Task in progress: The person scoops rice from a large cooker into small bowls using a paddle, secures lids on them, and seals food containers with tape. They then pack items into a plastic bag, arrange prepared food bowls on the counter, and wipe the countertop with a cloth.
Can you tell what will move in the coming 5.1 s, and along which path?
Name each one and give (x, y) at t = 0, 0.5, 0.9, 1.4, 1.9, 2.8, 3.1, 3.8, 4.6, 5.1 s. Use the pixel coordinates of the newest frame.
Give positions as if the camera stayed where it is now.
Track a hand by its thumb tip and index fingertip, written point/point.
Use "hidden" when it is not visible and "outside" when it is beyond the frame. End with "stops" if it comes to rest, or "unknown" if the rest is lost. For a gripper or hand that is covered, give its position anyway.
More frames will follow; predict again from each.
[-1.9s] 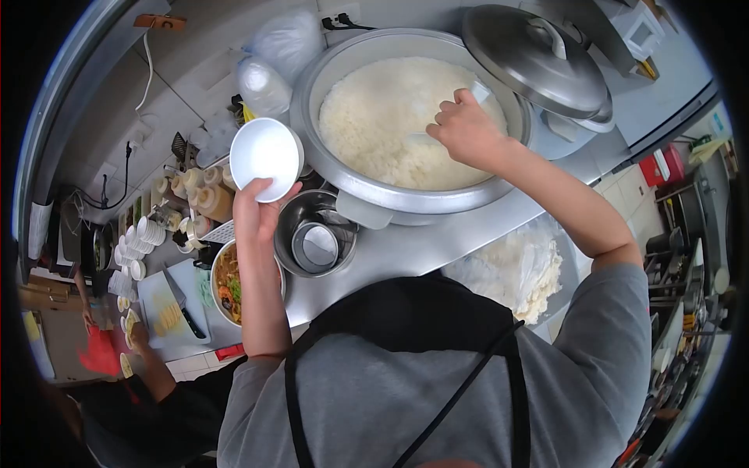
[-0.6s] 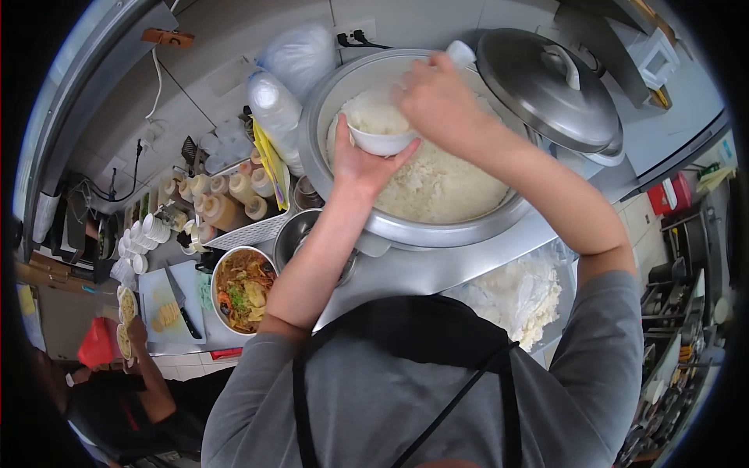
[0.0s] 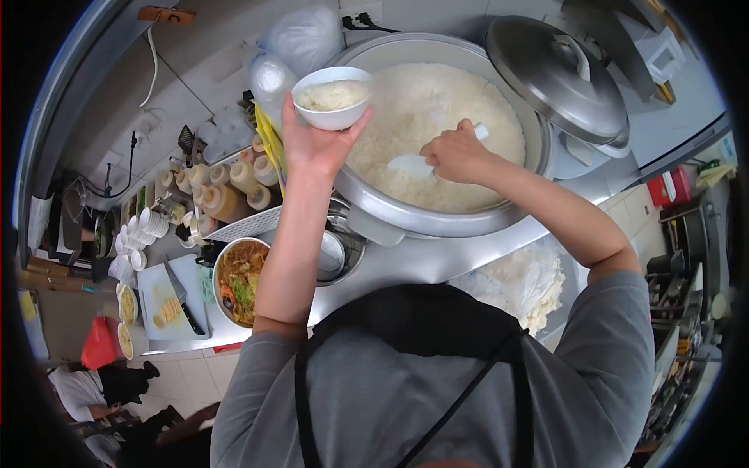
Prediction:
small white bowl: (332, 97) (340, 87) (347, 86) (393, 101) (385, 104) (310, 130) (306, 118) (357, 129) (295, 210) (395, 304)
white rice paddle: (433, 156) (426, 169) (436, 171) (454, 72) (418, 103) (412, 152) (400, 174) (416, 99) (423, 68) (320, 240)
left hand: (289, 97)/(329, 83) (296, 87)/(337, 75) (303, 82)/(342, 71) (346, 86)/(387, 83) (335, 89)/(382, 81) (261, 127)/(305, 107) (256, 117)/(301, 97) (309, 116)/(357, 103) (244, 199)/(300, 169) (370, 290)/(394, 278)
right hand: (444, 164)/(439, 167) (422, 169)/(418, 168) (437, 172)/(431, 168) (455, 78)/(438, 65) (454, 132)/(418, 103) (418, 167)/(422, 162) (403, 187)/(393, 174) (449, 141)/(406, 96) (440, 121)/(409, 85) (304, 252)/(277, 228)

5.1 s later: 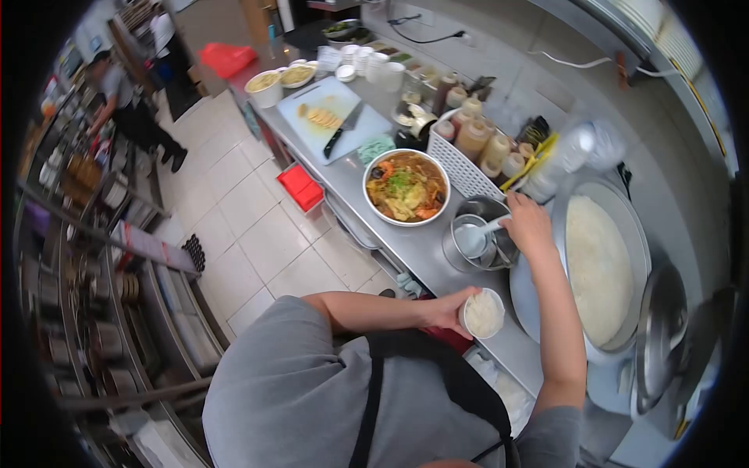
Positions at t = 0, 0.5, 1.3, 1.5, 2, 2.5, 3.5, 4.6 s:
small white bowl: (482, 314) (493, 301) stops
left hand: (479, 289)/(490, 304) (478, 293)/(480, 295) (329, 217)/(327, 223) (271, 201)/(265, 201) (290, 149)/(291, 156) (303, 132)/(305, 136) (385, 106)/(385, 117) (448, 52)/(452, 56)
right hand: (504, 223)/(513, 195) (556, 278)/(565, 252) (405, 220)/(413, 200) (339, 183)/(347, 167) (344, 156)/(354, 144) (354, 142)/(364, 133) unknown

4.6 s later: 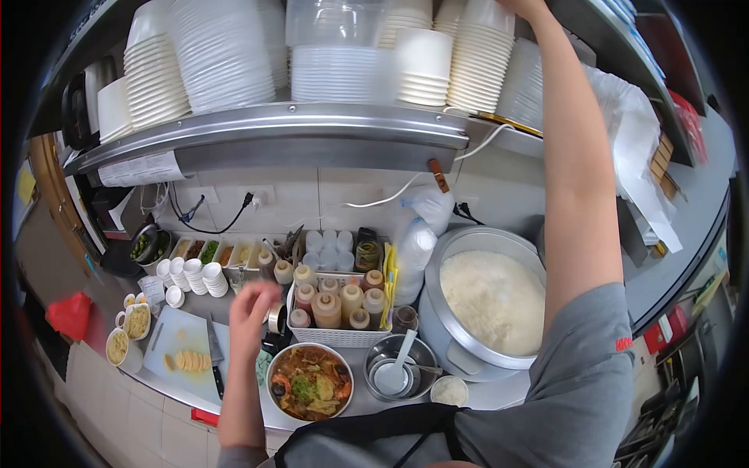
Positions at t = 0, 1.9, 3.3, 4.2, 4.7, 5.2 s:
white rice paddle: (398, 364) (398, 364) (426, 336) (470, 264) (495, 258) (491, 274)
white paper takeout cup: hidden hidden (329, 329) (350, 340) (372, 316) (374, 316)
left hand: (269, 294)/(275, 292) (516, 36)/(487, 23) (304, 339)/(318, 322) (326, 352)/(333, 334) (348, 324)/(357, 312) (348, 322)/(359, 311)
right hand: outside (643, 97)/(628, 99) (430, 355)/(427, 349) (473, 281)/(470, 278) (493, 267)/(492, 266) (493, 285)/(491, 284)

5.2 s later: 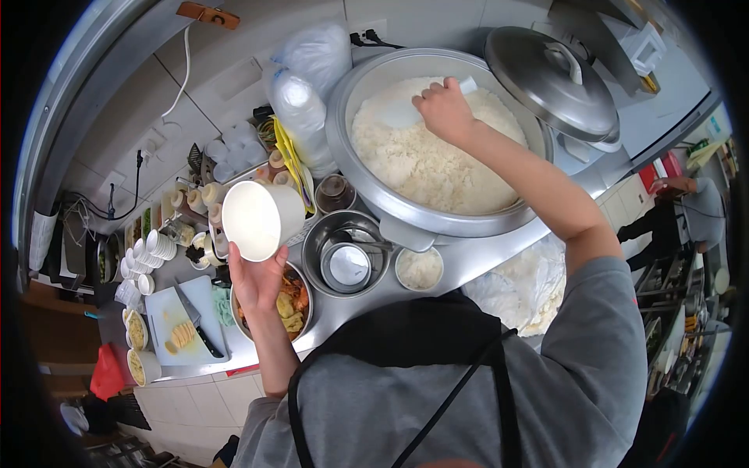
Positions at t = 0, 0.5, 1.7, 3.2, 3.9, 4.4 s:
white rice paddle: (421, 104) (412, 137) (507, 99) (499, 178) (496, 76) (501, 65)
white paper takeout cup: (262, 219) (253, 217) (445, 122) (408, 97) (443, 116) (423, 96)
left hand: (229, 244)/(246, 220) (229, 243)/(249, 220) (433, 120)/(411, 116) (391, 96)/(385, 102) (431, 105)/(417, 117) (401, 82)/(405, 107)
right hand: (427, 118)/(425, 118) (413, 143)/(409, 139) (494, 106)/(495, 108) (494, 188)/(494, 189) (487, 91)/(482, 88) (484, 80)/(473, 76)

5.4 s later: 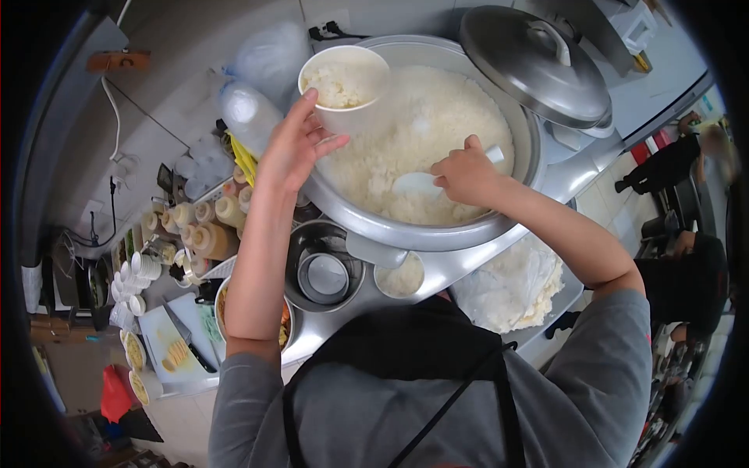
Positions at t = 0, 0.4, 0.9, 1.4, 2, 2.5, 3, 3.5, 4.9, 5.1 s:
white rice paddle: (440, 175) (431, 166) (432, 191) (465, 73) (437, 79) (476, 58) (429, 89) (330, 253) (327, 263) (327, 263)
white paper takeout cup: (345, 89) (352, 85) (352, 84) (383, 107) (397, 103) (403, 103) (382, 87) (209, 146) (177, 348) (182, 387)
large steel rice cooker lid: (535, 66) (535, 66) (535, 66) (535, 66) (535, 66) (535, 66) (535, 66) (535, 66) (412, 124) (413, 128)
left hand: (312, 92)/(328, 97) (314, 91)/(332, 94) (315, 90)/(331, 93) (358, 106)/(362, 110) (373, 97)/(381, 108) (376, 110)/(380, 108) (359, 105)/(362, 102) (172, 211)/(193, 181) (180, 388)/(186, 365) (188, 424)/(190, 401)
right hand: (450, 183)/(452, 185) (443, 171)/(434, 171) (441, 197)/(429, 194) (482, 91)/(475, 84) (481, 101)/(442, 72) (503, 82)/(461, 57) (475, 114)/(440, 75) (330, 291)/(325, 282) (450, 69)/(426, 45) (451, 72)/(430, 49)

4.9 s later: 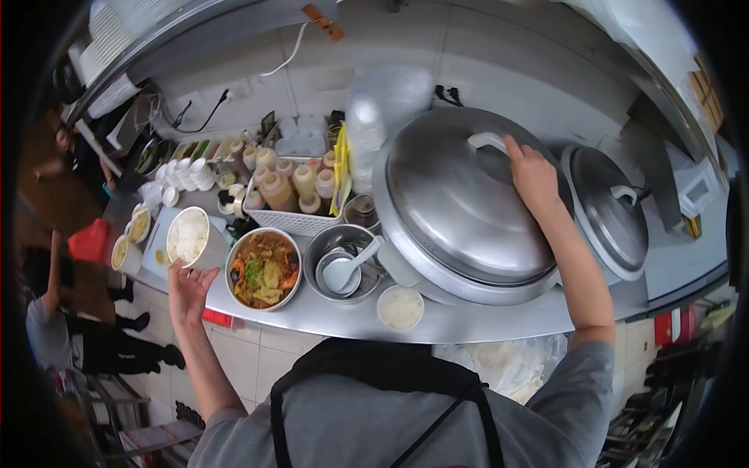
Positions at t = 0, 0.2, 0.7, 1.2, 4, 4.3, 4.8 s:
white paper takeout cup: (194, 238) (170, 268) (158, 312) (214, 283) stops
clear plastic lid: hidden hidden hidden hidden hidden (216, 243) (207, 283)
left hand: (178, 259)/(194, 251) (156, 290)/(171, 279) (148, 326)/(160, 317) (203, 294)/(209, 292) unknown
right hand: (519, 164)/(510, 139) (519, 167)/(511, 143) (392, 166)/(385, 136) (169, 176)/(165, 149) unknown

